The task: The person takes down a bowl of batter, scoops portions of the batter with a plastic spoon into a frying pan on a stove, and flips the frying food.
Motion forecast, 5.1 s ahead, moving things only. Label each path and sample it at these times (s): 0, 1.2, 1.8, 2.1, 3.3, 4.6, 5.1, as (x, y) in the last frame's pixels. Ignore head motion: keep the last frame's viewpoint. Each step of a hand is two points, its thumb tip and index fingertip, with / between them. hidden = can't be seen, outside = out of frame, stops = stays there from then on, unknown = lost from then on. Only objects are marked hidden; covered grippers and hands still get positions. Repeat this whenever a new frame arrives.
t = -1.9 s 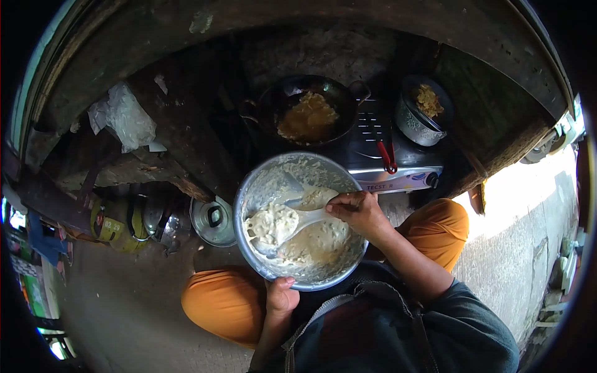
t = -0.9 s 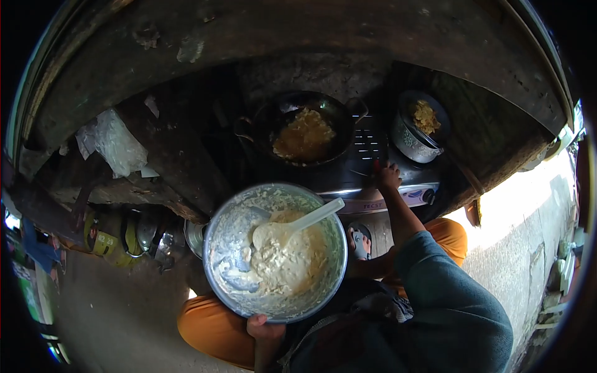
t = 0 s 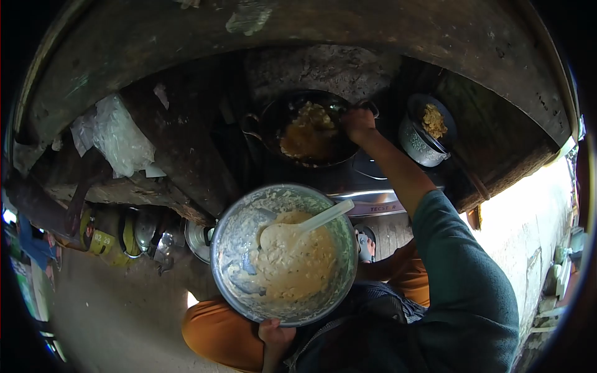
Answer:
white plastic spoon: (303, 227) (303, 227) (303, 227) (303, 227) (303, 227) (286, 265) (303, 235)
red and black tongs: (337, 121) (335, 136) (330, 136) (335, 136) (368, 109) (375, 174) (375, 174)
right hand: (349, 124)/(347, 124) (362, 133)/(360, 125) (343, 141)/(341, 136) (351, 135)/(348, 131) (377, 124)/(376, 125) (322, 271)/(312, 269) (332, 250)/(321, 240)

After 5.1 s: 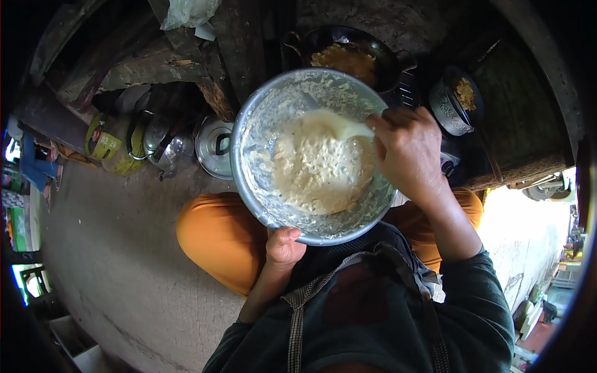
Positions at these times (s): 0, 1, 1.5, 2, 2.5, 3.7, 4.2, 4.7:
white plastic spoon: (349, 129) (347, 172) (326, 170) (327, 149) (327, 168) (370, 72) (354, 80) (358, 81)
left hand: (291, 233)/(285, 187) (307, 228)/(287, 187) (304, 228)/(288, 187) (304, 233)/(292, 190) (305, 229)/(292, 188) (293, 212)/(290, 181) (295, 211)/(292, 182) unknown
right hand: (384, 140)/(375, 126) (381, 175)/(376, 168) (354, 167)/(346, 161) (359, 150)/(353, 145) (358, 162)/(351, 156) (393, 73)/(388, 70) (373, 74)/(369, 71) (379, 80)/(376, 77)

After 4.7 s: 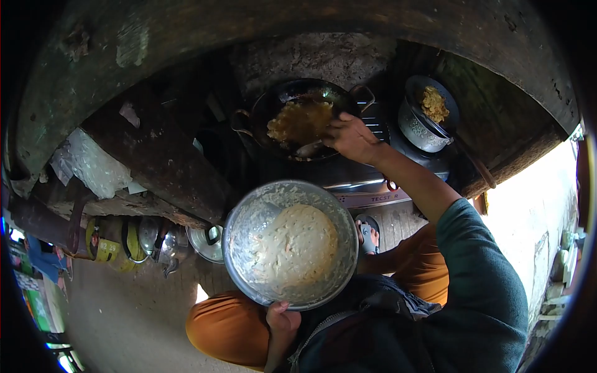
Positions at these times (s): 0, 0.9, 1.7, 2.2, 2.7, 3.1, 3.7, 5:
white plastic spoon: (317, 145) (315, 140) (335, 127) (303, 228) (281, 284) (311, 271) (294, 275) (291, 267)
right hand: (336, 142)/(331, 141) (328, 134)/(320, 131) (363, 123)/(356, 119) (338, 217)/(331, 213) (336, 278)/(328, 274) (362, 260)/(352, 255) (330, 263)/(324, 258) (328, 257)/(321, 253)

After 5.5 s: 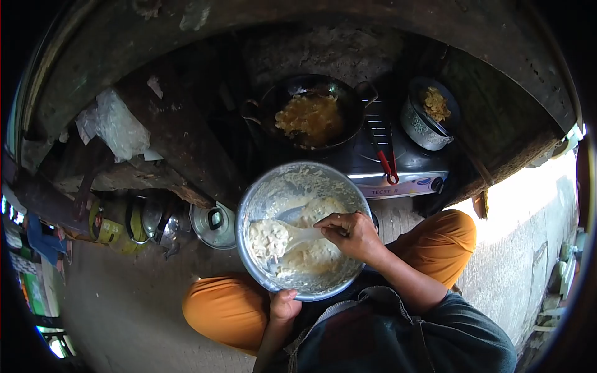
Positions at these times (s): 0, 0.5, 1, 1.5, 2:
metal mixing bowl: (304, 230) (309, 233) (455, 331) hidden hidden
white plastic spoon: (298, 235) (340, 237) (472, 301) hidden hidden
left hand: (289, 293)/(282, 261) (279, 299)/(275, 259) outside/(355, 321) unknown
right hand: (328, 232)/(323, 226) (385, 236)/(396, 191) (472, 339)/(541, 273) unknown

